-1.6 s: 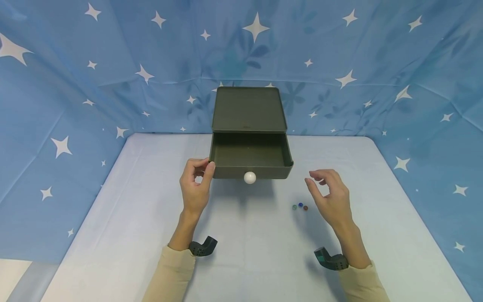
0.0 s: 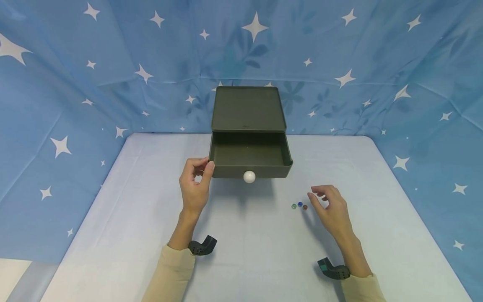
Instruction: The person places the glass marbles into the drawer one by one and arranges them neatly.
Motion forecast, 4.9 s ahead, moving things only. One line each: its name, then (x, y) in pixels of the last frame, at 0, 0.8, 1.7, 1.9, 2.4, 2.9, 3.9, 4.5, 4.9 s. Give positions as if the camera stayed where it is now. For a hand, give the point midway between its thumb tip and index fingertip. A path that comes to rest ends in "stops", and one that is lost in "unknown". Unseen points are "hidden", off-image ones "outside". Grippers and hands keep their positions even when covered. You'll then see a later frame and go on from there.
blue glass marble: (300, 204) (300, 204) (300, 204) (300, 204) (300, 204) (300, 203) (302, 199) (302, 193) (303, 186)
right hand: (316, 193) (313, 197) (307, 201) (306, 203) (304, 205) (305, 205) (307, 202) (307, 195) (307, 189)

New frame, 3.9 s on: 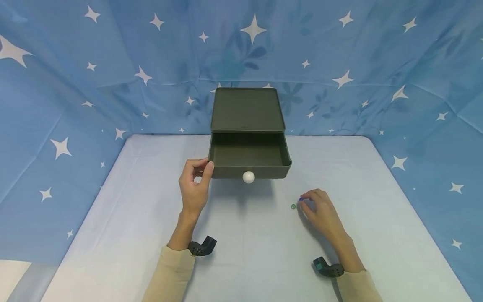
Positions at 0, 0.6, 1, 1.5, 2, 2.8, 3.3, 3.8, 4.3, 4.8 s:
blue glass marble: (301, 199) (301, 192) (302, 186) (302, 180) (300, 174) (294, 163) (291, 161) (290, 161) hidden hidden
right hand: (306, 202) (306, 195) (306, 189) (306, 183) (305, 177) (297, 166) stops

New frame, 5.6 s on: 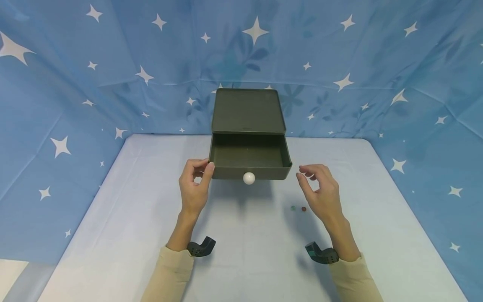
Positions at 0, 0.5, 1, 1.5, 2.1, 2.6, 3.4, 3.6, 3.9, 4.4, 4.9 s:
right hand: (304, 173) (305, 180) (305, 187) (305, 194) (302, 200) (300, 205) (299, 211) (298, 211) (298, 211) (299, 209) (301, 203)

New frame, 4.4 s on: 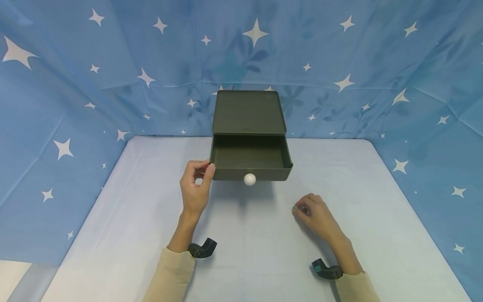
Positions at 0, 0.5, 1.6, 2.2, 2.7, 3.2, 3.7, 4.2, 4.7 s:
pale green glass marble: (294, 209) (297, 202) (301, 190) (300, 179) (295, 166) (292, 163) hidden hidden hidden
right hand: (300, 210) (302, 204) (307, 192) (305, 182) (301, 169) (297, 167) (297, 167) (298, 169) (303, 173)

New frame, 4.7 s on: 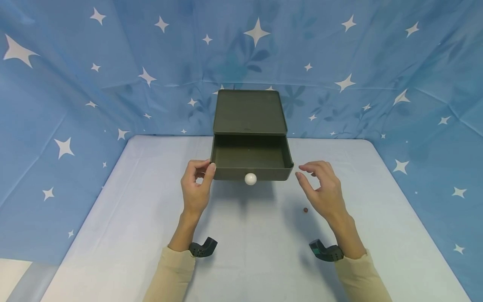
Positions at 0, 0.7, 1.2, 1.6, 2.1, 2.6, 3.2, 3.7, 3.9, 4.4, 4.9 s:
reddish-brown glass marble: (306, 210) (306, 210) (306, 210) (306, 210) (306, 210) (306, 210) (306, 210) (306, 210) (306, 210) (307, 207) (308, 199)
right hand: (304, 173) (307, 184) (311, 191) (314, 199) (313, 204) (311, 207) (310, 211) (310, 213) (310, 213) (311, 211) (311, 202)

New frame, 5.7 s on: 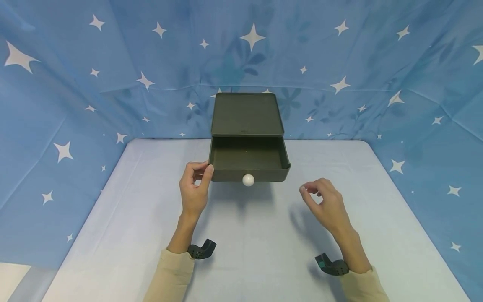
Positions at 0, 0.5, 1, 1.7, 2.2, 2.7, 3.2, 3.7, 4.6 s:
reddish-brown glass marble: (303, 188) (300, 180) (296, 169) (289, 164) hidden hidden hidden hidden hidden
right hand: (307, 191) (305, 183) (300, 173) (294, 168) (292, 169) (290, 171) (289, 170) (287, 171) (286, 165)

